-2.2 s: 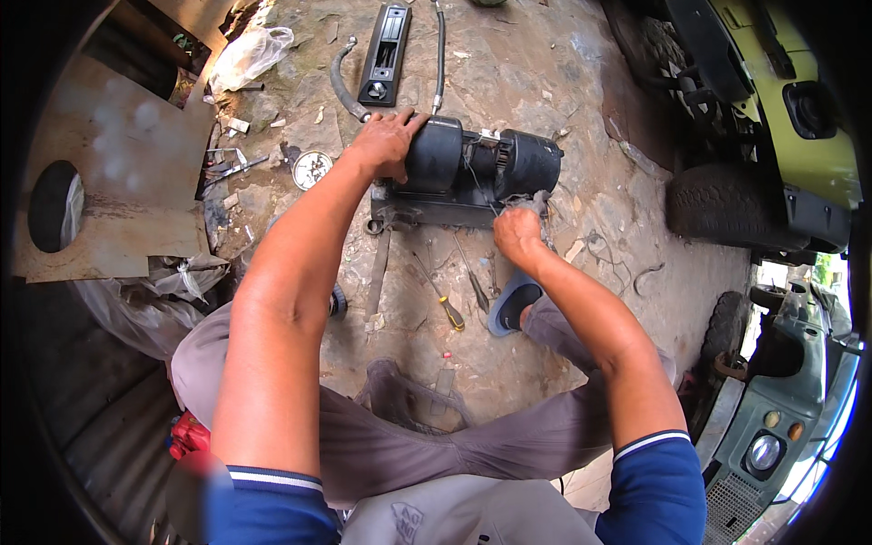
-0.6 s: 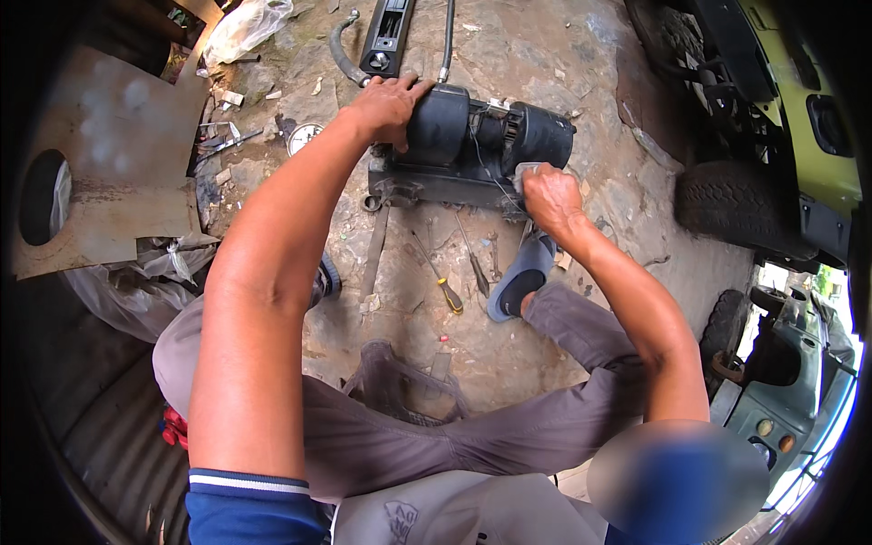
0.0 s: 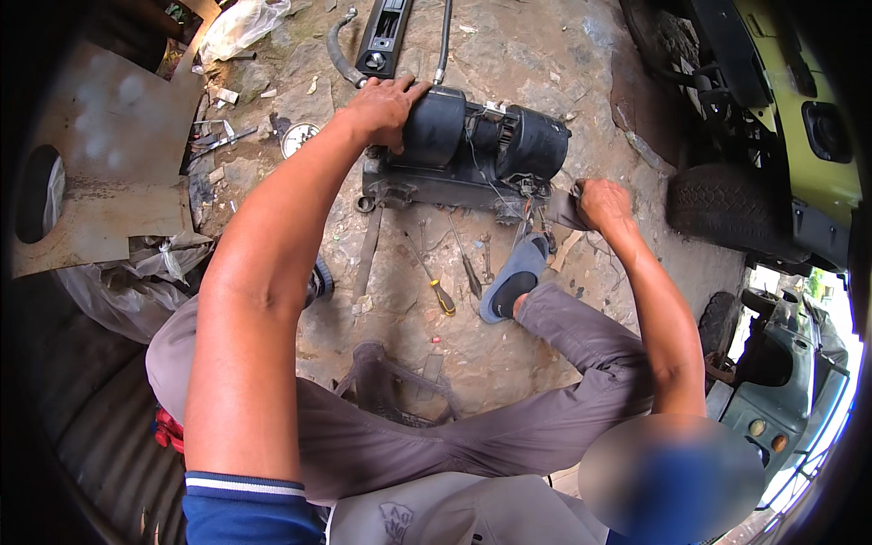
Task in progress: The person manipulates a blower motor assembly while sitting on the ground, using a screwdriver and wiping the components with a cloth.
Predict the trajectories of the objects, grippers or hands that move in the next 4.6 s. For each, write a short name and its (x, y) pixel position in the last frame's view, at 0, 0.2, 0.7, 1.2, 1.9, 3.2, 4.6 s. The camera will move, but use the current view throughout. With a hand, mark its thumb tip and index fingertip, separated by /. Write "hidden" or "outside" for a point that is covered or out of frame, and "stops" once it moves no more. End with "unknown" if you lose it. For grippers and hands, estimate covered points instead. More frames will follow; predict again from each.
grey cloth rag: (567, 207) (529, 186) (533, 190) (536, 199) (610, 187) (606, 191) (519, 194)
left hand: (393, 150)/(430, 81) (393, 150)/(432, 80) (386, 150)/(427, 80) (383, 150)/(425, 80) (383, 155)/(420, 83) (374, 145)/(413, 75) (387, 162)/(423, 88)
right hand: (579, 195)/(576, 190) (544, 201)/(532, 177) (539, 215)/(531, 183) (531, 212)/(533, 202) (663, 179)/(648, 177) (629, 164)/(621, 165) (509, 194)/(520, 202)

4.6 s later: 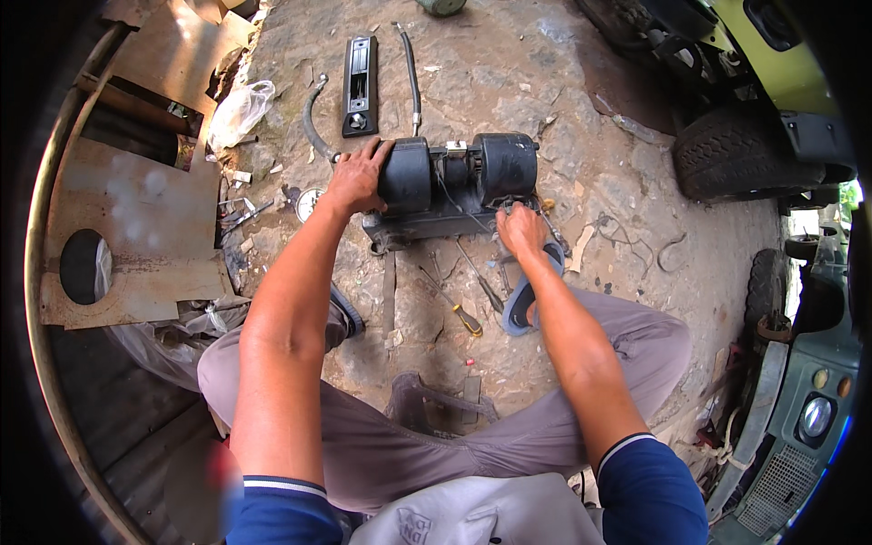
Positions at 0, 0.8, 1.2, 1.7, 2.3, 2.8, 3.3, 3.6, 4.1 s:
grey cloth rag: (510, 207) (510, 211) (506, 220) (533, 269) (544, 211) (585, 169) (468, 176) (478, 185) (530, 203)
right hand: (500, 209)/(514, 215) (502, 213)/(513, 218) (501, 220)/(512, 225) (518, 245)/(532, 236) (566, 183)/(565, 175) (602, 140)/(599, 134) (477, 211)/(471, 192) (486, 227)/(474, 207) (571, 202)/(574, 198)

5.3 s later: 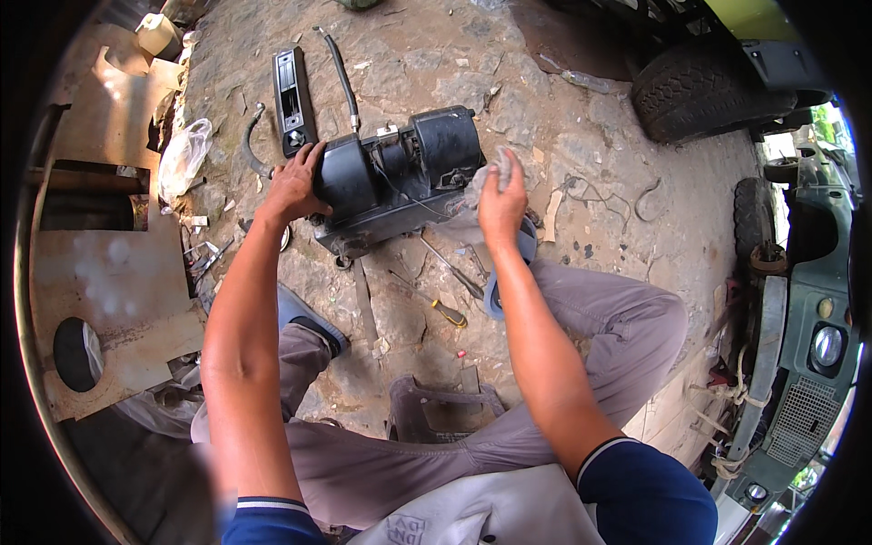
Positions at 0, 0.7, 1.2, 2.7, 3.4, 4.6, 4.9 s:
grey cloth rag: (480, 199) (482, 187) (477, 191) (537, 187) (503, 194) (420, 137) (434, 175)
right hand: (488, 177)/(499, 160) (459, 201)/(480, 175) (451, 211)/(472, 184) (523, 194)/(531, 179) (511, 202)/(510, 181) (434, 169)/(430, 133) (437, 203)/(445, 201)

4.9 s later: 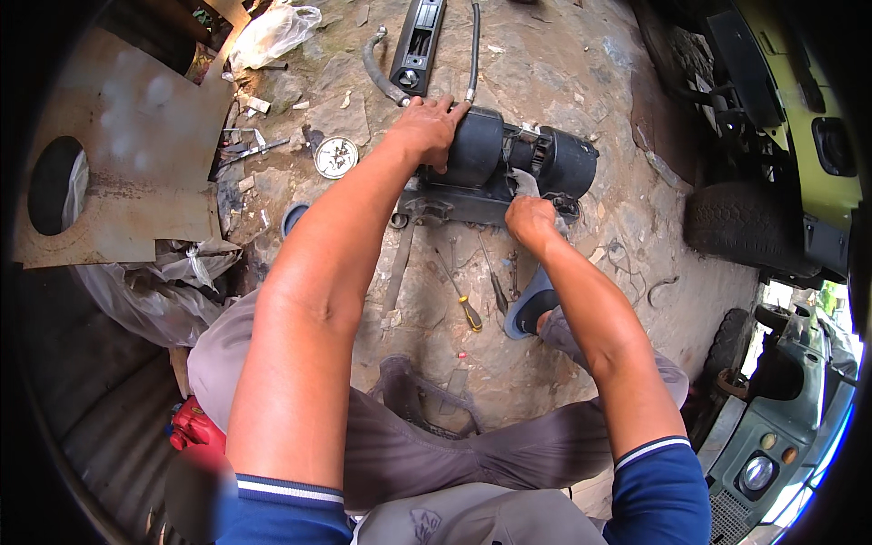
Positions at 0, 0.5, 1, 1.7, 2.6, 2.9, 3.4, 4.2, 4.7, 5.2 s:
grey cloth rag: (525, 184) (548, 153) (550, 155) (565, 172) (492, 192) (491, 189) (481, 178) (544, 164) (601, 256) (543, 162)
left hand: (437, 170)/(467, 104) (438, 168)/(465, 104) (441, 168)/(470, 105) (433, 172)/(465, 106) (426, 191)/(456, 121) (423, 188)/(451, 118) (428, 193)/(454, 122) (423, 188)/(455, 118) (433, 186)/(466, 117) (432, 184)/(464, 116)
right hand: (516, 210)/(521, 211) (546, 180)/(551, 181) (551, 181)/(553, 180) (574, 151)/(580, 129) (524, 158)/(518, 157) (510, 161)/(504, 159) (522, 151)/(513, 149) (579, 140)/(573, 136) (619, 189)/(623, 180) (545, 203)/(547, 162)

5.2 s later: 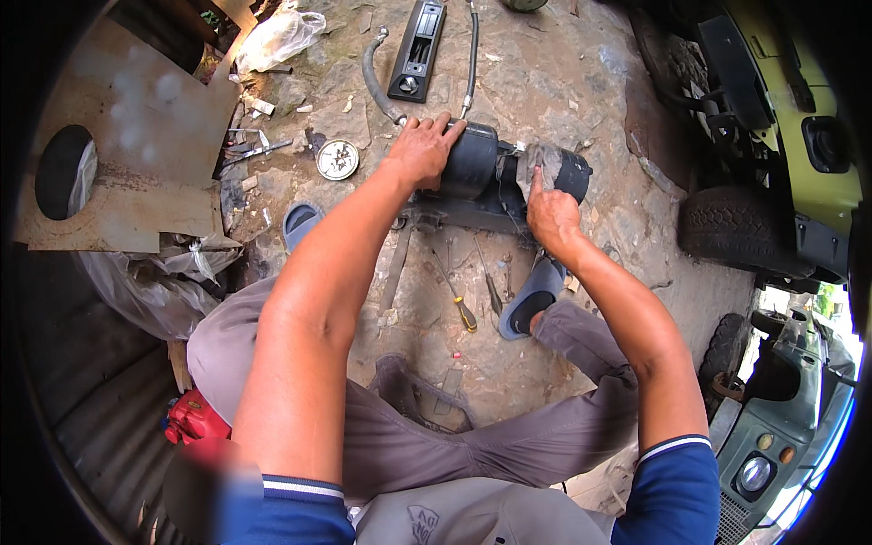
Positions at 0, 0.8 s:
grey cloth rag: (537, 166) (514, 229)
right hand: (539, 206)/(541, 167) (529, 255)/(521, 228)

